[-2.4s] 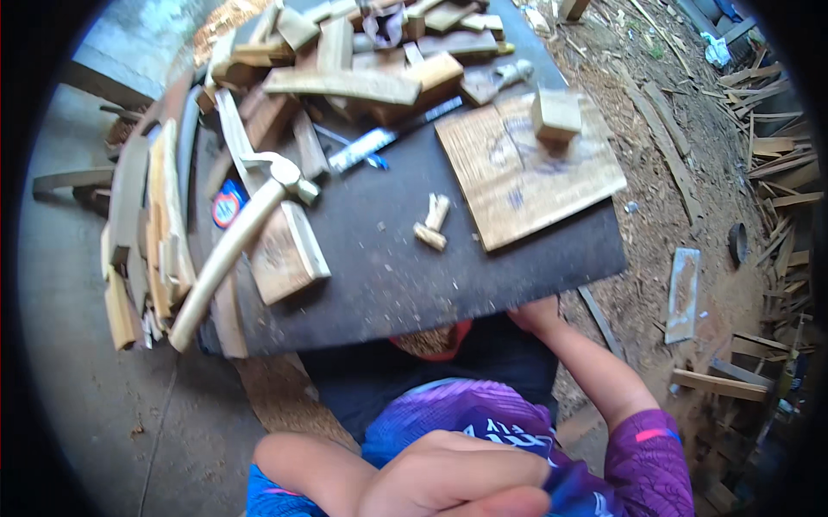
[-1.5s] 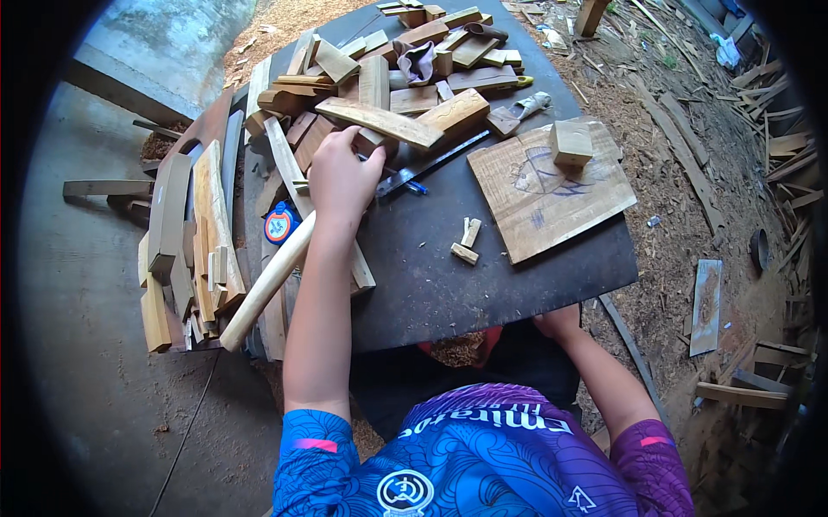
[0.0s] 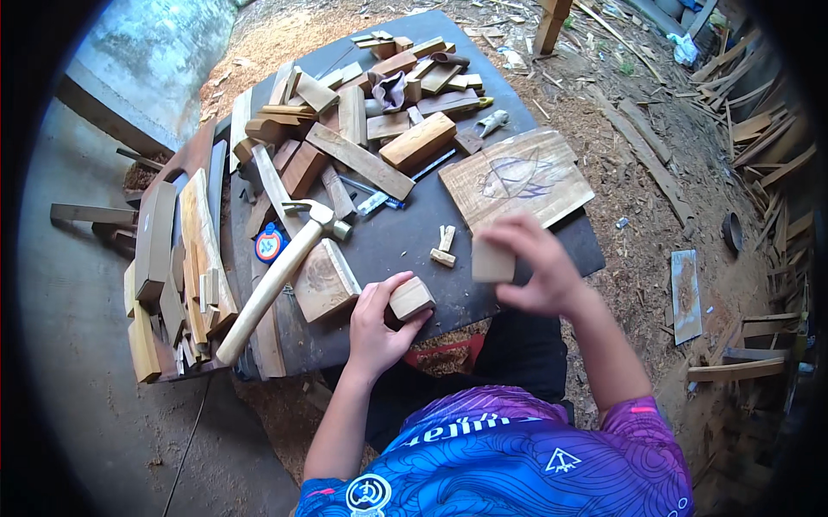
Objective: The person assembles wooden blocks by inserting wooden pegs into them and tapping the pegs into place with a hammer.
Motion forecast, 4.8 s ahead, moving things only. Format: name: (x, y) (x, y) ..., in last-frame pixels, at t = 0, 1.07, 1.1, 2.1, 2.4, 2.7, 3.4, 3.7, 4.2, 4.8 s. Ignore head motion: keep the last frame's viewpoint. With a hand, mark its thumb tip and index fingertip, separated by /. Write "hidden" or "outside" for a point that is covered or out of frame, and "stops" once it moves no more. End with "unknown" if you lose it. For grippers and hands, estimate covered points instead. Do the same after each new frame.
small wooden cube: (411, 299) (397, 316) stops
small wooden cube: (493, 260) (482, 290) (482, 291) (481, 299) (477, 292) (475, 288) stops
thin wooden slat: (361, 160) (361, 160) (361, 160) (361, 160) (361, 160) (361, 160) (361, 160) (361, 160) (375, 170) (434, 333)
left hand: (424, 316)/(408, 277) (404, 333)/(389, 291) (404, 333)/(389, 291) (396, 320)/(375, 293) (393, 336)/(377, 297) (392, 340)/(376, 299) (400, 339)/(380, 295) (370, 241)/(369, 213) (376, 182)/(389, 164) (448, 336)/(463, 302)
right hand: (501, 278)/(484, 228) (495, 309)/(474, 263) (495, 309)/(475, 264) (493, 281)/(494, 268) (489, 317)/(477, 277) (487, 311)/(478, 270) (486, 311)/(477, 268) (488, 300)/(485, 260) (503, 278)/(496, 254) (497, 316)/(493, 296)

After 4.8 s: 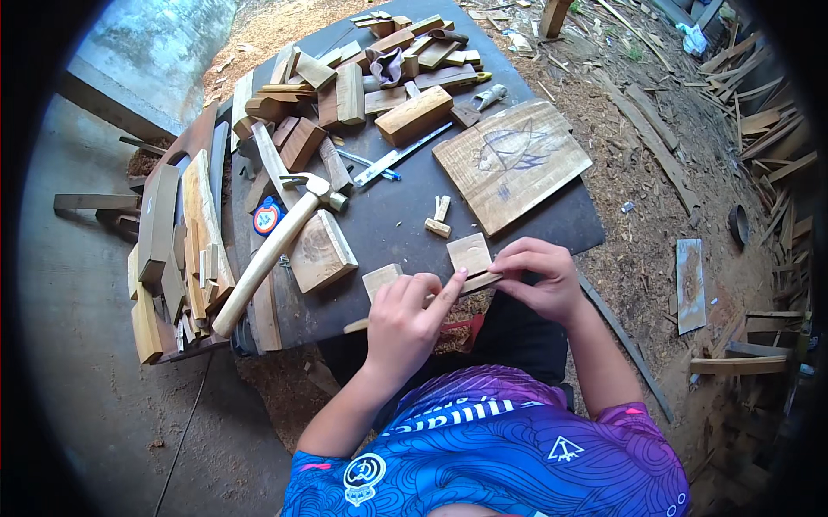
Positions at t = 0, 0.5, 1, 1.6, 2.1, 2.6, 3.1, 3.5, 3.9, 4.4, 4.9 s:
small wooden cube: (383, 280) (391, 280) (387, 278) (387, 277) (390, 280) (385, 277) (385, 275) (385, 276) (387, 283) (373, 316) (373, 316)
small wooden cube: (468, 255) (470, 249) (467, 253) (467, 251) (474, 251) (468, 254) (463, 250) (462, 251) (463, 256) (455, 274) (455, 274)
thin wooden slat: (427, 300) (436, 285) (432, 286) (431, 285) (433, 283) (427, 288) (433, 282) (433, 279) (440, 274) (429, 264) (423, 251)
left hand: (445, 307)/(461, 272) (378, 318)/(375, 285) (377, 307)/(365, 276) (387, 307)/(357, 252) (386, 302)/(351, 248) (383, 304)/(352, 254) (373, 309)/(374, 290) (371, 302)/(372, 287) (372, 292)/(367, 284) (373, 276)/(365, 266) (379, 268)/(368, 252)
right hand: (496, 289)/(491, 267) (493, 276)/(490, 245) (481, 278)/(469, 233) (479, 281)/(470, 230) (476, 280)/(479, 216) (474, 284)/(477, 232) (496, 278)/(487, 253) (481, 276)/(469, 258) (483, 269)/(467, 246) (490, 247)/(477, 231) (492, 232)/(483, 209)

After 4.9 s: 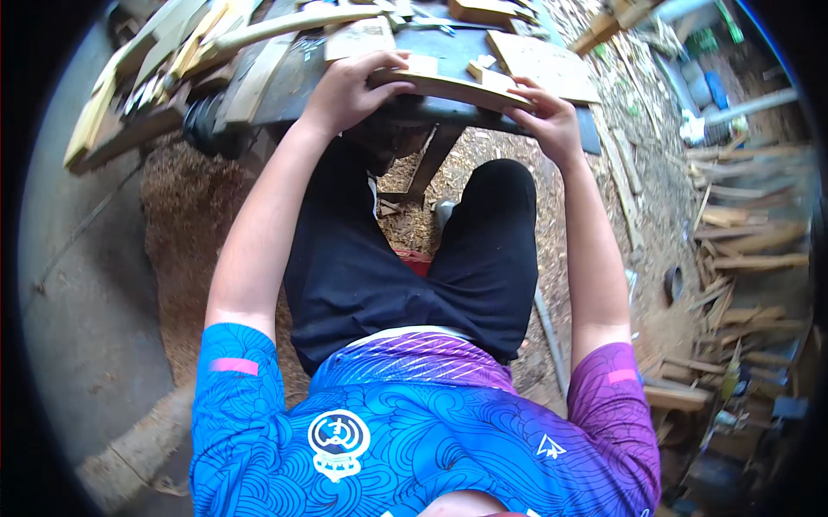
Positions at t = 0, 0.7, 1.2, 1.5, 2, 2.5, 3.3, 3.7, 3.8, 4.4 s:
thin wooden slat: (453, 89) (474, 79) (480, 80) (480, 85) (475, 81) (461, 83) (459, 92) (452, 93) stops
left hand: (404, 86)/(404, 67) (404, 69)/(396, 56) (409, 90)/(408, 65) (415, 89)/(406, 69) (410, 86)/(416, 68) (401, 89)/(403, 67) (372, 107)/(373, 71) (373, 114)/(367, 75) (371, 115)/(364, 75) (364, 107)/(365, 78)
right hand: (510, 112)/(509, 92) (530, 99)/(530, 86) (542, 98)/(545, 87) (531, 100)/(541, 90) (512, 115)/(527, 85) (505, 116)/(512, 88) (529, 130)/(519, 97) (524, 127)/(526, 100) stops

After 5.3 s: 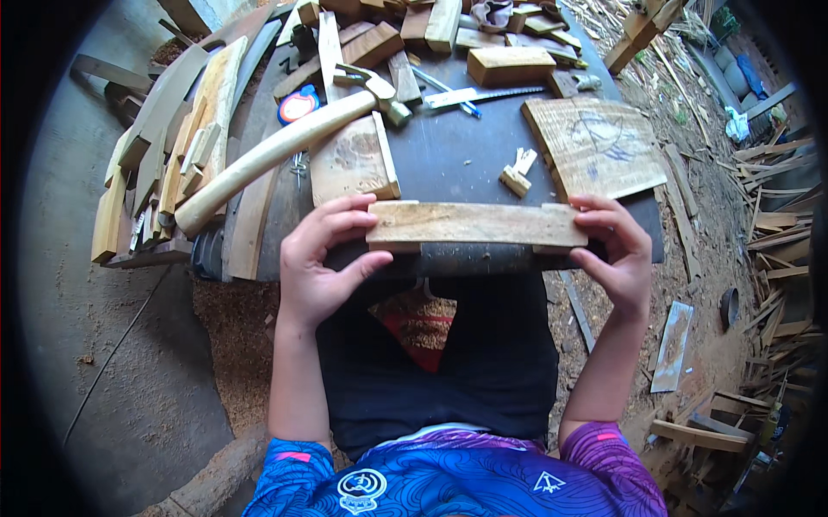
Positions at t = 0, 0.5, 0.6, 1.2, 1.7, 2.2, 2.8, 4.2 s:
small wooden cube: (395, 242) (396, 238) (396, 239) (434, 217) (466, 115) stops
small wooden cube: (556, 242) (556, 237) (558, 237) (538, 135) (531, 79) stops
thin wooden slat: (476, 224) (477, 225) (477, 224) (475, 155) (492, 93) (482, 99) (487, 97) (519, 38)
left hand: (385, 259)/(370, 219) (390, 256)/(376, 220) (391, 256)/(376, 221) (416, 230)/(379, 213) (423, 100)/(402, 77) (333, 14)/outside outside (342, 6)/outside
right hand: (571, 256)/(579, 218) (563, 259)/(575, 220) (559, 259)/(573, 221) (543, 143)/(539, 118) (553, 101)/(553, 83) (555, 105)/(553, 87) (562, 106)/(557, 86) (595, 81)/(597, 68)

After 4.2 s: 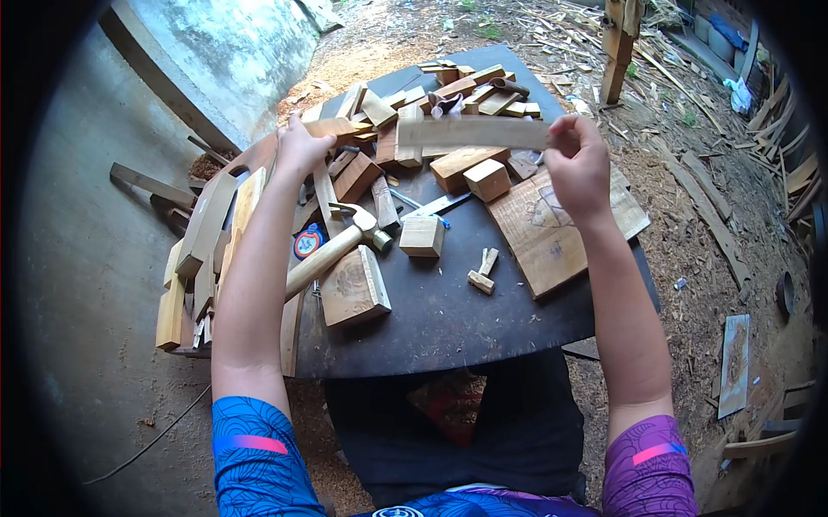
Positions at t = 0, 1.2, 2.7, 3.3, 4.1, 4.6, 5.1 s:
thin wooden slat: (474, 133) (498, 135) stops
long pale wooden block: (409, 136) (413, 126) (533, 99) (544, 106) (481, 173) (421, 175) (412, 187)
bunch of wooden pegs: (483, 273) (483, 273) (483, 273) (367, 341) hidden hidden hidden
dark brown wooden offcut: (329, 131) (338, 157) stops
left hand: (331, 136)/(297, 112) (419, 162)/(393, 136) (467, 276)/(451, 254) (385, 337)/(379, 329) (477, 223)/(438, 164) (462, 204)/(439, 188) (408, 174)/(447, 177)
right hand: (553, 148)/(550, 134) (543, 148)/(540, 144) (592, 100)/(537, 108) (585, 98)/(538, 105) (517, 146)/(510, 143) (514, 167)/(507, 138) (511, 193)/(511, 164)

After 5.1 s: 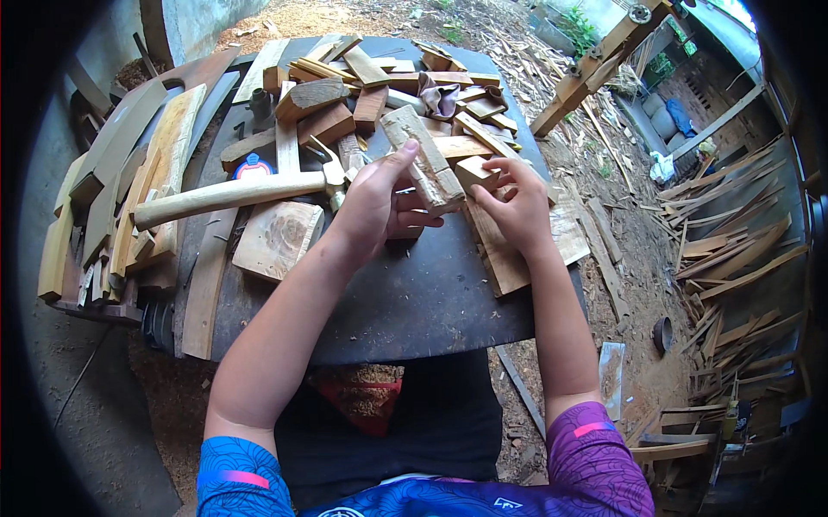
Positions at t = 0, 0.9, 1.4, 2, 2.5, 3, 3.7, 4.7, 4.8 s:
small wooden cube: (476, 174) (493, 170) (498, 179) (490, 192) stops
long pale wooden block: (423, 159) (440, 179) (433, 194) (429, 200) (451, 194) (466, 202) (423, 202) (421, 197) (419, 193)
left hand: (412, 143)/(434, 159) (461, 219)/(443, 175) (444, 221)/(443, 174) (417, 247)/(419, 184) (436, 224)/(428, 194) (447, 232)/(439, 195) (372, 217)/(390, 181) (388, 228)/(395, 187) (391, 228)/(393, 187)
right hand: (476, 194)/(485, 168) (500, 200)/(505, 143) (516, 195)/(507, 136) (479, 203)/(483, 167) (497, 180)/(488, 163) (490, 211)/(496, 169) (465, 220)/(474, 189) (478, 212)/(485, 179) (479, 213)/(488, 183)

